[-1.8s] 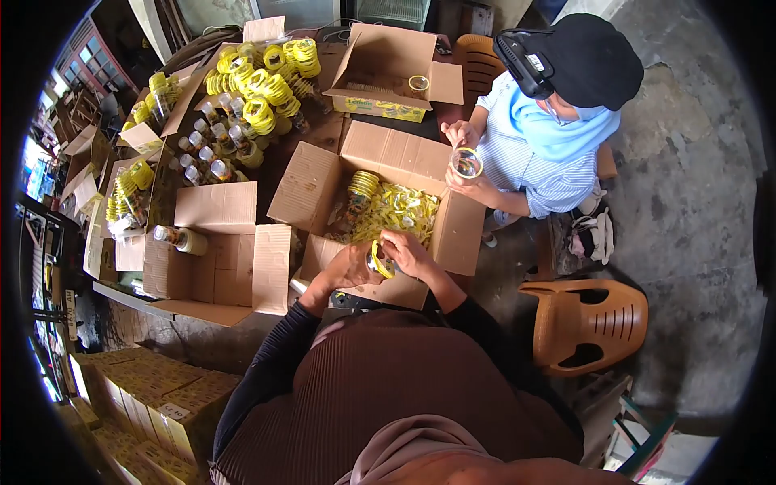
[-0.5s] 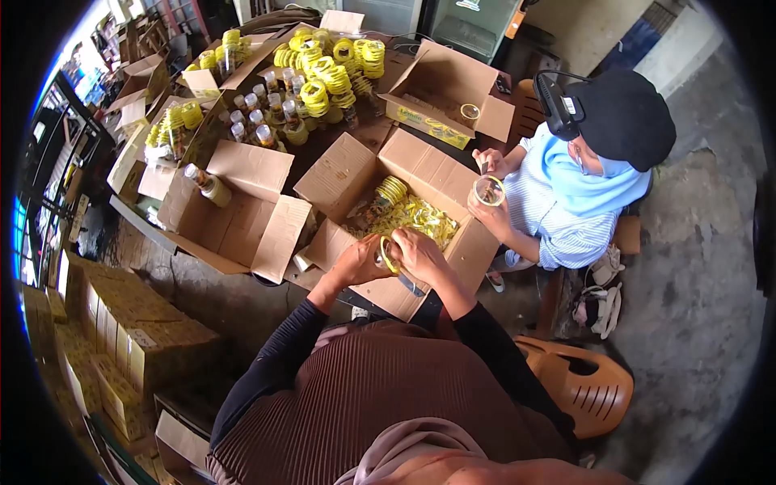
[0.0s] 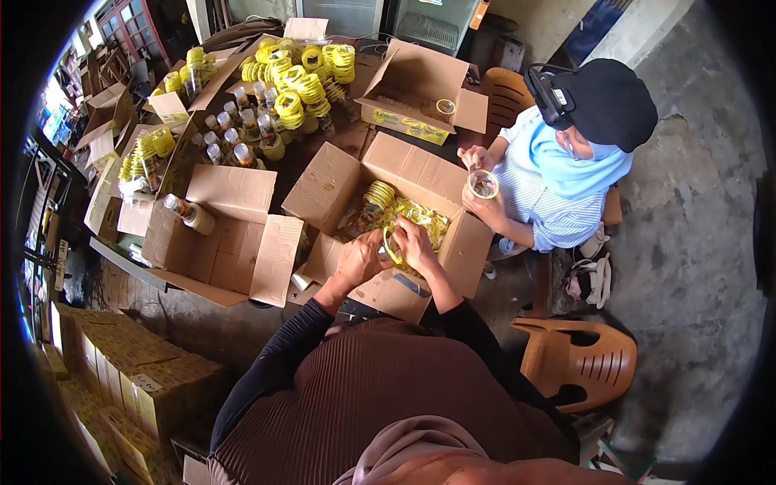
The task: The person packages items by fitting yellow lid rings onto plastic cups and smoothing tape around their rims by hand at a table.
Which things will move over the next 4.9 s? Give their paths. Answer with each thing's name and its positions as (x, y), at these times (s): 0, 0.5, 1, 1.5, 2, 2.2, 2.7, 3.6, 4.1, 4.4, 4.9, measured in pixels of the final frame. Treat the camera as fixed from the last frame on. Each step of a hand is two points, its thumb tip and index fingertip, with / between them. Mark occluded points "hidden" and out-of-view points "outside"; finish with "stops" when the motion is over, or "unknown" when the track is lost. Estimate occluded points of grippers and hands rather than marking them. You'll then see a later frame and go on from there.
clear plastic cup with yellow rim: (389, 245) (379, 244) (390, 248) (383, 261) (386, 248) (379, 252) (377, 243) (381, 249) (384, 248) (386, 253) (376, 235)
left hand: (392, 257)/(379, 238) (383, 255)/(372, 228) (396, 272)/(393, 225) (384, 279)/(387, 250) (391, 257)/(385, 232) (385, 257)/(379, 233) (383, 257)/(373, 225) (379, 267)/(381, 242) (390, 250)/(380, 236) (389, 251)/(381, 239) (385, 254)/(372, 219)
right hand: (394, 227)/(397, 229) (393, 220)/(393, 230) (390, 234)/(399, 225) (387, 243)/(387, 233) (394, 213)/(390, 215) (418, 205)/(419, 217) (401, 238)/(412, 242) (384, 244)/(391, 240) (395, 224)/(394, 233) (407, 223)/(398, 229) (420, 233)/(421, 230)

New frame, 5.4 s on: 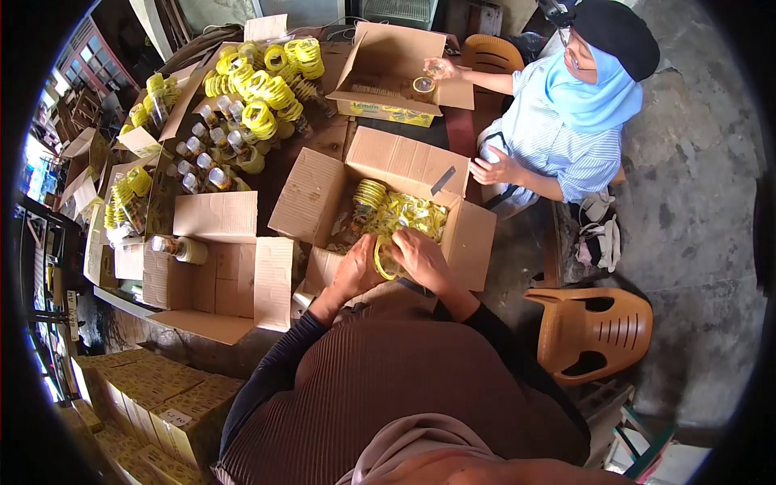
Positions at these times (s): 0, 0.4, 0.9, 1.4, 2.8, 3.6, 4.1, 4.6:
clear plastic cup with yellow rim: (384, 257) (381, 262) (379, 262) (378, 262) (387, 250) (382, 300) (413, 354) (421, 364)
left hand: (392, 267)/(378, 236) (386, 279)/(380, 250) (385, 264)/(373, 251) (383, 274)/(381, 239) (386, 264)/(382, 263) (378, 289)/(379, 281) (413, 344)/(418, 330) (418, 361)/(426, 351)
right hand: (390, 247)/(400, 238) (392, 253)/(399, 248) (385, 242)/(391, 243) (392, 257)/(397, 255) (407, 248)/(411, 248) (399, 290)/(401, 286) (431, 345)/(435, 344) (436, 356)/(442, 354)

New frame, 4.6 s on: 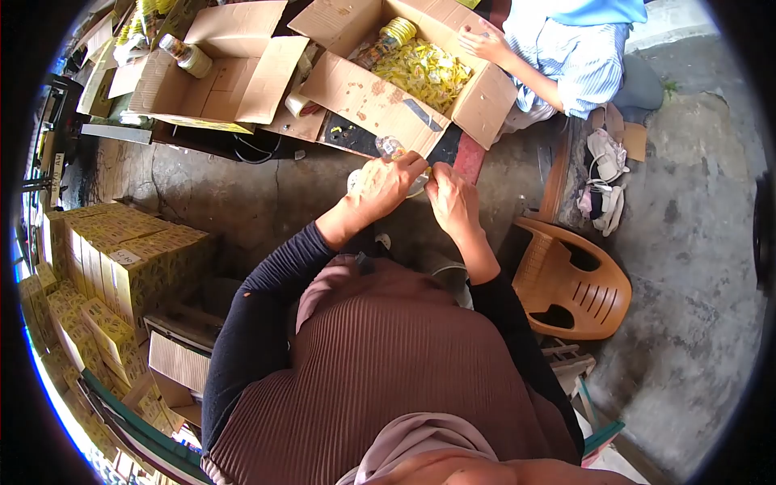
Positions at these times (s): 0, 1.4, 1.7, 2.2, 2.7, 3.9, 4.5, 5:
clear plastic cup with yellow rim: (410, 181) (382, 54) (392, 41) (390, 46) (381, 53) (395, 44) (391, 46) (396, 50)
flat grey metal blade: (418, 112) (418, 112) (418, 112) (418, 112) (418, 112) (418, 112) (423, 101) (446, 71)
left hand: (407, 174)/(420, 163) (375, 36)/(383, 39) (388, 37)/(387, 20) (391, 58)/(389, 40) (377, 27)/(390, 37) (397, 58)/(399, 28) (389, 62)/(395, 37) (396, 64)/(396, 33)
right hand: (430, 177)/(437, 176) (411, 51)/(410, 45) (408, 40)/(409, 43) (430, 59)/(435, 55) (422, 95)/(434, 87) (425, 91)/(432, 84) (423, 111)/(430, 104) (442, 75)/(449, 74)

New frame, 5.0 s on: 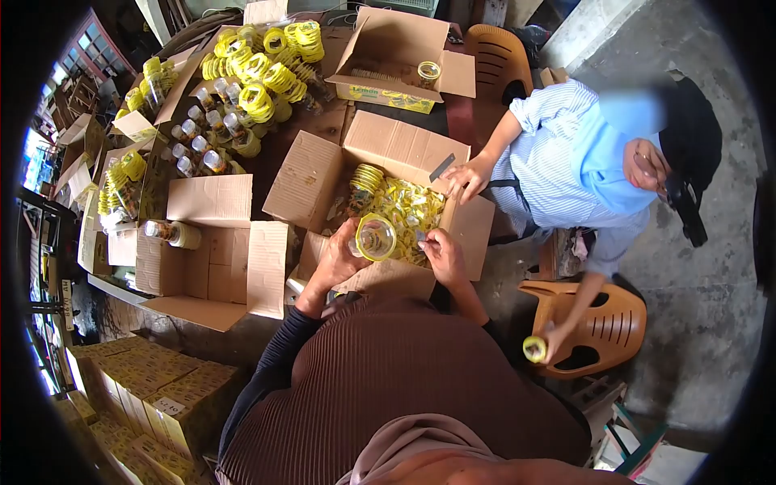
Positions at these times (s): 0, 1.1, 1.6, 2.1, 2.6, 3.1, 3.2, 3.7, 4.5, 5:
clear plastic cup with yellow rim: (373, 239) (370, 233) (367, 238) (358, 234) (362, 234) (372, 235) (375, 235) (384, 248) (375, 236) (370, 236)
flat grey metal blade: (423, 240) (397, 241) (393, 242) (391, 239) (402, 233) (406, 235) (403, 236) hidden hidden hidden
left hand: (377, 254)/(368, 220) (375, 249)/(368, 221) (372, 252)/(365, 225) (354, 249)/(359, 223) (365, 251)/(367, 221) (370, 252)/(373, 211) (373, 250)/(372, 211) (384, 251)/(380, 241) stops
right hand: (420, 241)/(427, 237) (402, 245)/(398, 236) (398, 247)/(393, 238) (397, 241)/(394, 235) (406, 236)/(404, 229) (409, 235)/(412, 232) (405, 239)/(408, 232) (400, 247)/(401, 235) (398, 247)/(400, 241) (404, 243)/(409, 240)

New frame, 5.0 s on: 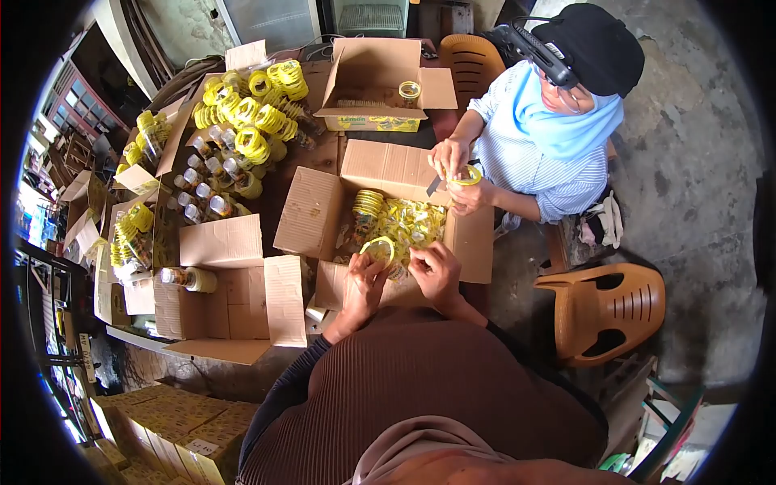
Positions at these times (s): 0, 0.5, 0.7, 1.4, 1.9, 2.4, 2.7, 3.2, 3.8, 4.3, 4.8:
clear plastic cup with yellow rim: (378, 255) (392, 262) (384, 259) (393, 281) (402, 285) (400, 296) (404, 299) (404, 299) (420, 311) (429, 333) (403, 345)
left hand: (387, 265)/(384, 262) (397, 275)/(395, 270) (384, 270)/(383, 265) (382, 269)/(386, 265) (396, 266)/(398, 267) (377, 269)/(384, 271) (381, 270)/(391, 275) (414, 307)/(401, 270) (433, 326)/(414, 286) (437, 346)/(423, 308) (414, 359)/(400, 323)
right hand: (411, 255)/(414, 252) (412, 258)/(411, 252) (423, 253)/(423, 248) (413, 262)/(414, 255) (412, 258)/(414, 254) (428, 248)/(431, 248) (433, 246)/(433, 242) (426, 287)/(424, 283) (437, 319)/(434, 314) (433, 324)/(439, 309) (404, 345)/(400, 337)

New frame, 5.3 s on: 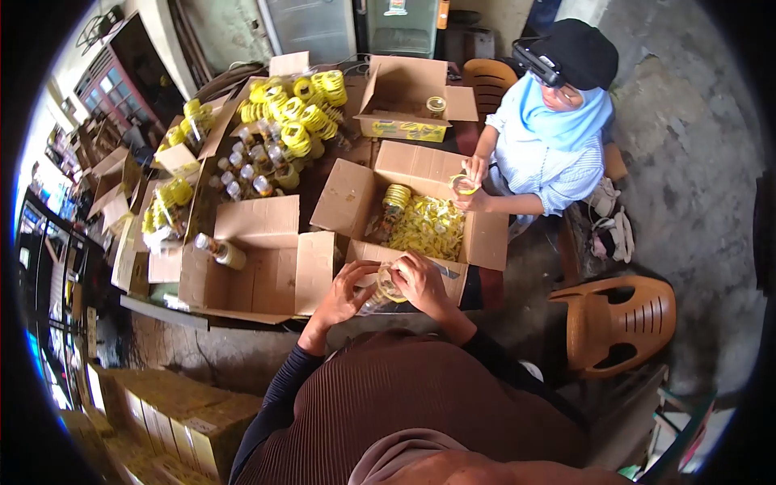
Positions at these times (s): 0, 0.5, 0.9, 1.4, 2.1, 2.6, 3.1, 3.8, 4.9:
clear plastic cup with yellow rim: (387, 286) (400, 273) (394, 247) (400, 229) (410, 240) (413, 247) (420, 251) (412, 251) (420, 242)
flat grey metal blade: (443, 270) (443, 270) (443, 270) (443, 270) (442, 250) (439, 240) (441, 233) hidden hidden
left hand: (378, 290)/(378, 265) (395, 261)/(397, 252) (385, 237)/(385, 229) (390, 219)/(393, 216) (395, 226)/(408, 231) (423, 256)/(410, 232) (420, 257)/(414, 235) (414, 253)/(416, 233) (420, 248)/(416, 226)
right hand: (392, 270)/(397, 268) (427, 257)/(431, 255) (442, 232)/(446, 229) (434, 258)/(438, 246) (439, 248)/(440, 244) (437, 251)/(435, 239) (442, 237)/(440, 229) stops

